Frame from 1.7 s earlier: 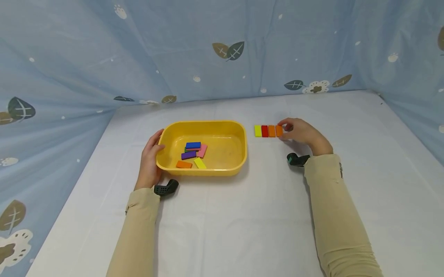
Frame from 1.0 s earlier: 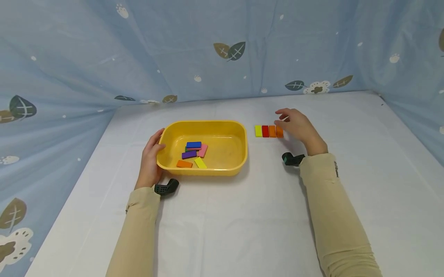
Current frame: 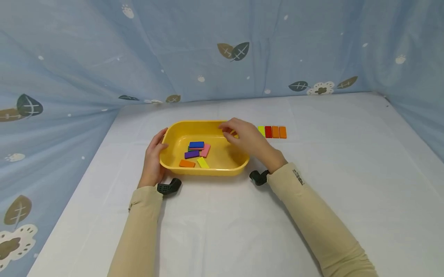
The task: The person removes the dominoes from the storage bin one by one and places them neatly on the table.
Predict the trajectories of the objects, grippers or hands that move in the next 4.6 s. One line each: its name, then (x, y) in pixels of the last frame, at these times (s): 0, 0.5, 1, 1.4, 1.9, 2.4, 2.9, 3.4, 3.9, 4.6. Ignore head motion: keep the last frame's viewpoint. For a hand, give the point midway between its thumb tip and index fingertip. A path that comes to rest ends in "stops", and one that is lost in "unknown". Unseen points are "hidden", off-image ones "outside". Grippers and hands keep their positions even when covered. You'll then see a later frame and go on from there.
yellow domino: (203, 163) (203, 163) (203, 163) (202, 163) (202, 163) (211, 165) (212, 159) (214, 153) (216, 146) (256, 118)
right hand: (220, 133) (202, 151) (194, 163) (193, 168) (197, 175) (200, 175) (206, 164) (207, 167) (215, 144) (257, 115)

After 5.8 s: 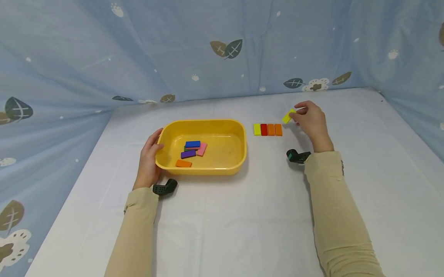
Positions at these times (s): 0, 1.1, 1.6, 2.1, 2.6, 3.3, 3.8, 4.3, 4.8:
yellow domino: (289, 116) (287, 130) stops
right hand: (293, 110) (288, 125) (286, 125) (284, 116) (262, 107) (210, 136) (197, 148) (186, 156) (189, 160)

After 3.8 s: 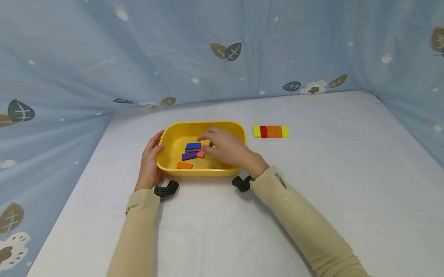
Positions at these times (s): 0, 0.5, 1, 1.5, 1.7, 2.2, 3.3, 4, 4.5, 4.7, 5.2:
blue domino: (194, 145) (194, 145) (191, 148) (193, 152) (194, 154) (196, 155) (204, 130) (232, 116) (249, 113) (250, 115) (274, 121)
right hand: (198, 147) (187, 156) (190, 159) (197, 162) (197, 160) (192, 157) (196, 132) (229, 113) (247, 107) (249, 110) (273, 116)

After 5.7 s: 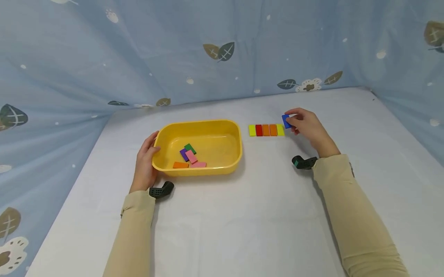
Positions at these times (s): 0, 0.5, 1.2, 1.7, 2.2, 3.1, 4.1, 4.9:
blue domino: (287, 121) (289, 127) (287, 128) (287, 130) (287, 130) hidden (287, 128) (287, 128)
right hand: (287, 115) (290, 123) (289, 125) (288, 127) (288, 127) (268, 112) (198, 146) (182, 161)

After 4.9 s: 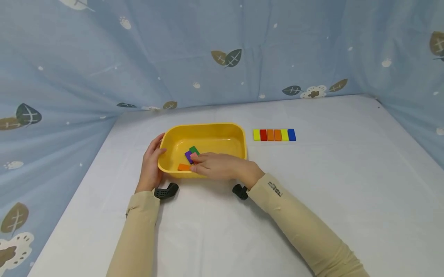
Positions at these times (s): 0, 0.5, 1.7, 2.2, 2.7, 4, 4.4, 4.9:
pink domino: (195, 159) (199, 161) (208, 159) (207, 163) (203, 166) (224, 136) (242, 125) (270, 121)
right hand: (188, 164) (194, 174) (201, 167) (201, 167) (201, 171) (219, 133) (240, 122) (268, 115)

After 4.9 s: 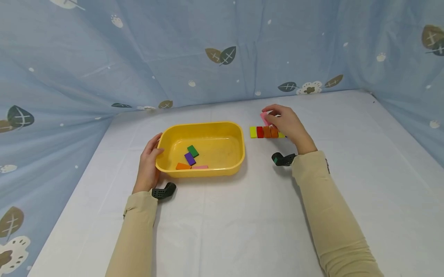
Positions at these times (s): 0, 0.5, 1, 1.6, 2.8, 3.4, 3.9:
pink domino: (266, 119) (275, 118) (293, 121) (298, 128) (295, 130) stops
right hand: (263, 112) (275, 111) (290, 116) (300, 122) (295, 130) (295, 130) (298, 125)

